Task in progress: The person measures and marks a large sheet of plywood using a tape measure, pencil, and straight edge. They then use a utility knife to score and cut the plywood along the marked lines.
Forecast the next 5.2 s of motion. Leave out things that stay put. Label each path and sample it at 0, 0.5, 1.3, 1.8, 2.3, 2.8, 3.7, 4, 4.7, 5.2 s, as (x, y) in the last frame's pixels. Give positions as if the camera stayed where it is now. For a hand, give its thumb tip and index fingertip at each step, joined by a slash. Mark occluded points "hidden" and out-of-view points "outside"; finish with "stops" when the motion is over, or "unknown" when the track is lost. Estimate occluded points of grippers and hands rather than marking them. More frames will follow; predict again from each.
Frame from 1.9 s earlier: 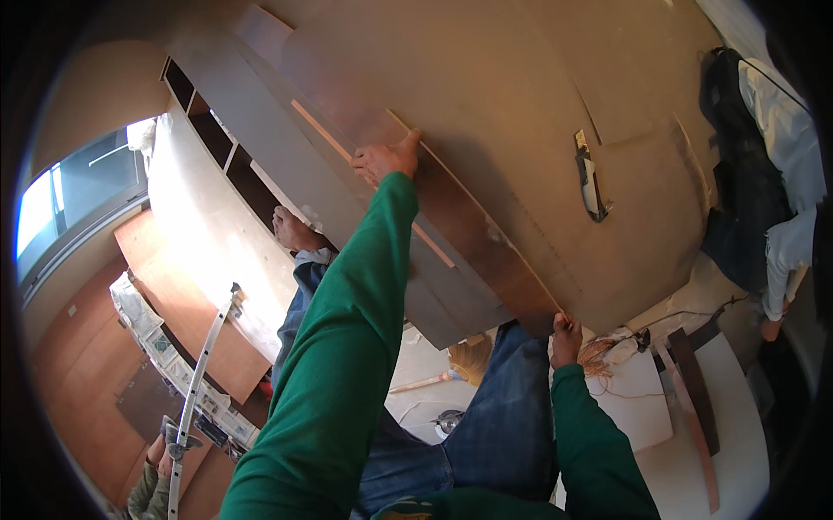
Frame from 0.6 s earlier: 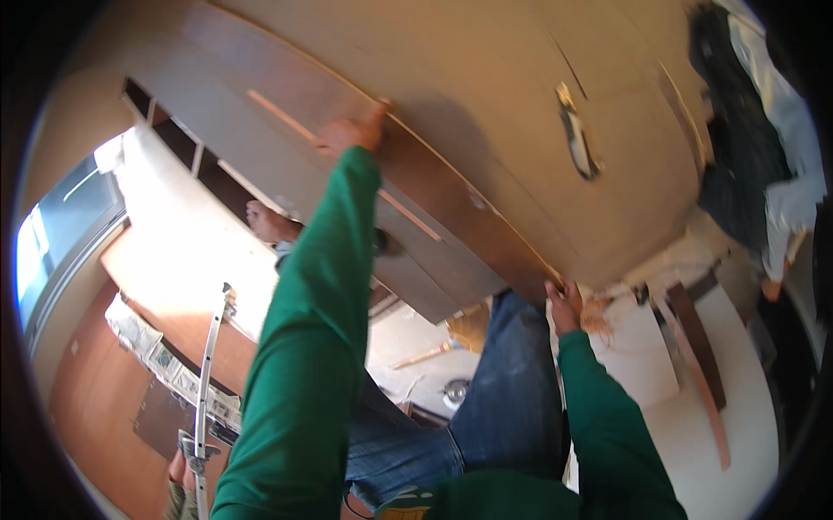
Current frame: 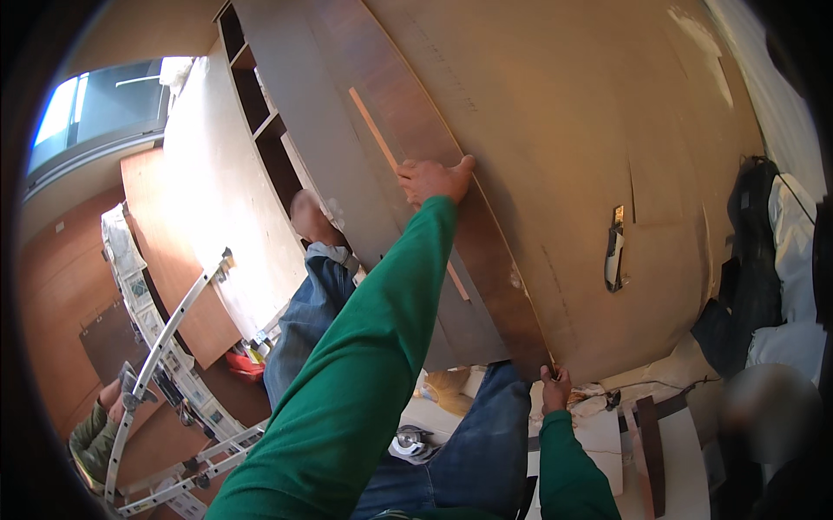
long brown plywood straight edge: (440, 175) (454, 185) (442, 170) (431, 147) stops
black and yellow utility knife: (614, 252) (614, 252) (614, 252) (616, 241) (583, 259) (444, 107) (418, 78) (416, 81) (483, 186) (458, 119)
yellow pencil: hidden hidden (658, 224) (615, 181) stops
left hand: (468, 163)/(402, 167) (469, 172)/(402, 162) (460, 204)/(407, 141) (461, 204)/(404, 147) (467, 209)/(411, 142) stops
right hand: (543, 367)/(551, 366) (545, 368)/(554, 367) (651, 219)/(652, 218) (612, 246)/(635, 246) (580, 273)/(590, 268) (452, 126)/(473, 136) (423, 92)/(441, 101) (422, 102)/(432, 110) (486, 206)/(502, 210) (464, 151)/(481, 153)

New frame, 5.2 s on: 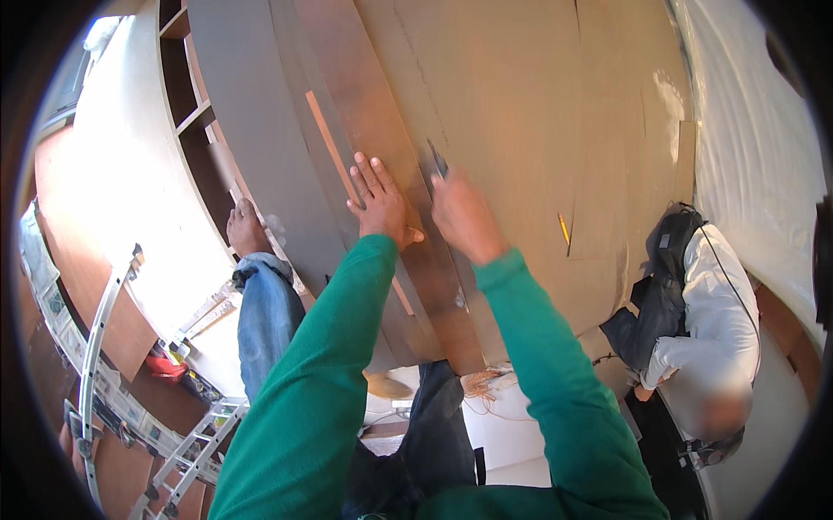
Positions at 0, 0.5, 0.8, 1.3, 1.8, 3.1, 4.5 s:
black and yellow utility knife: (440, 165) (400, 101) (394, 100) (410, 139) (459, 251) (394, 100) (434, 276)
left hand: (420, 236)/(371, 163) (419, 237)/(370, 164) (419, 238)/(369, 166) (419, 234)/(371, 162) (416, 235)/(368, 165) (417, 232)/(368, 161) (376, 180)/(350, 175)
right hand: (432, 190)/(447, 190) (396, 112)/(412, 120) (391, 113)/(404, 118) (411, 163)/(416, 163) (456, 265)/(468, 269) (399, 139)/(402, 139) (424, 290)/(465, 259)

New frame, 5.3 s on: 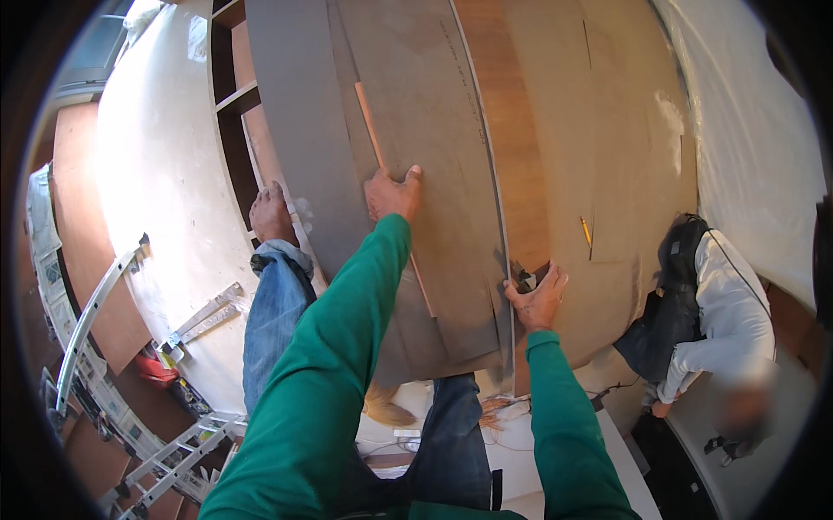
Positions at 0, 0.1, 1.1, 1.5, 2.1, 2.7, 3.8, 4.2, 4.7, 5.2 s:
long brown plywood straight edge: (517, 149) (514, 155) (519, 175) (483, 179) (495, 175) (496, 176) (428, 208) (415, 203) (415, 189) (420, 191)
black and yellow utility knife: (525, 279) (522, 279) (516, 275) (500, 286) (514, 276) (521, 263) (447, 308) (440, 308) (447, 308) (451, 303)
grey-brown laminate strip: (442, 182) (445, 185) (443, 195) (434, 200) (438, 206) (444, 206) hidden hidden hidden hidden
left hand: (416, 172)/(393, 179) (420, 168)/(398, 172) (427, 229)/(415, 228) (429, 230)/(418, 227) (434, 228)/(430, 223) (434, 233)/(426, 238) (459, 153)/(379, 136) (438, 156)/(373, 137) (440, 160)/(374, 144) (441, 156)/(378, 138)
right hand: (511, 284)/(554, 260) (508, 282)/(550, 258) (505, 280)/(551, 256) (492, 289)/(535, 262) (491, 287)/(537, 262) (501, 284)/(547, 256) (440, 315)/(486, 289) (434, 315)/(478, 290) (439, 315)/(481, 289) (441, 311)/(485, 287)

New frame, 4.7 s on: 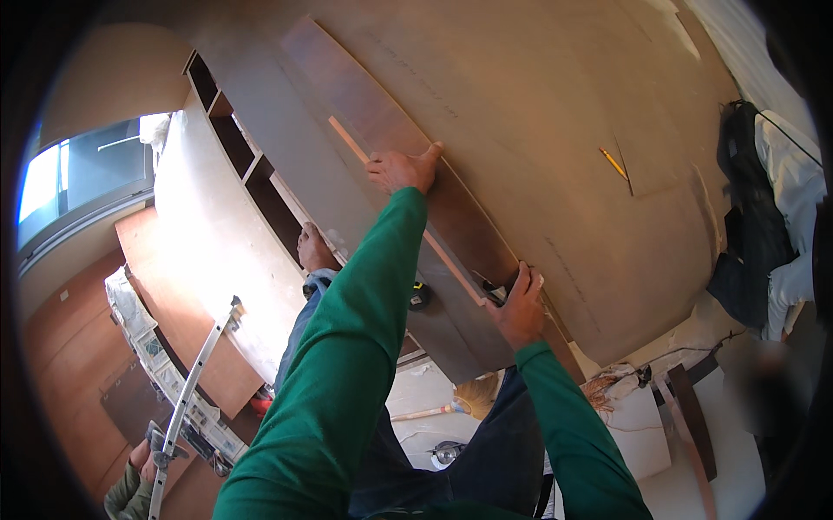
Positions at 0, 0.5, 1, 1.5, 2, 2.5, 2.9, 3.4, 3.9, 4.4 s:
long brown plywood straight edge: (432, 185) (438, 185) (438, 199) (438, 192) (446, 196) (437, 185) (425, 162) stops
black and yellow utility knife: (496, 292) (497, 286) (497, 292) (499, 291) (582, 362) (579, 325) (561, 304) (504, 193) (432, 116) (421, 109)
left hand: (436, 149)/(373, 160) (437, 146)/(374, 154) (438, 147)/(387, 154) (443, 147)/(392, 152) (446, 145)/(396, 152) (426, 161)/(381, 146) (426, 166)/(375, 152) (429, 167)/(378, 157) (437, 175)/(387, 160) (440, 176)/(386, 161)
right hand: (491, 302)/(527, 264) (490, 297)/(528, 260) (493, 299)/(530, 264) (492, 302)/(529, 267) (572, 361)/(599, 356) (568, 320)/(572, 331) (551, 311)/(552, 319) (501, 205)/(510, 206) (432, 129)/(448, 131) (420, 119)/(440, 125)

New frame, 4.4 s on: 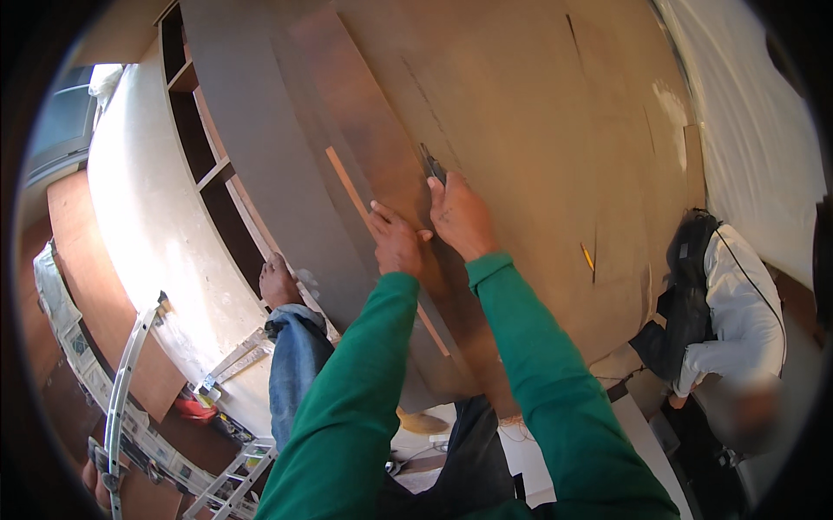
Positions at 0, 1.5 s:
black and yellow utility knife: (436, 170) (466, 197)
right hand: (434, 183)/(449, 191) (459, 219)/(472, 225)

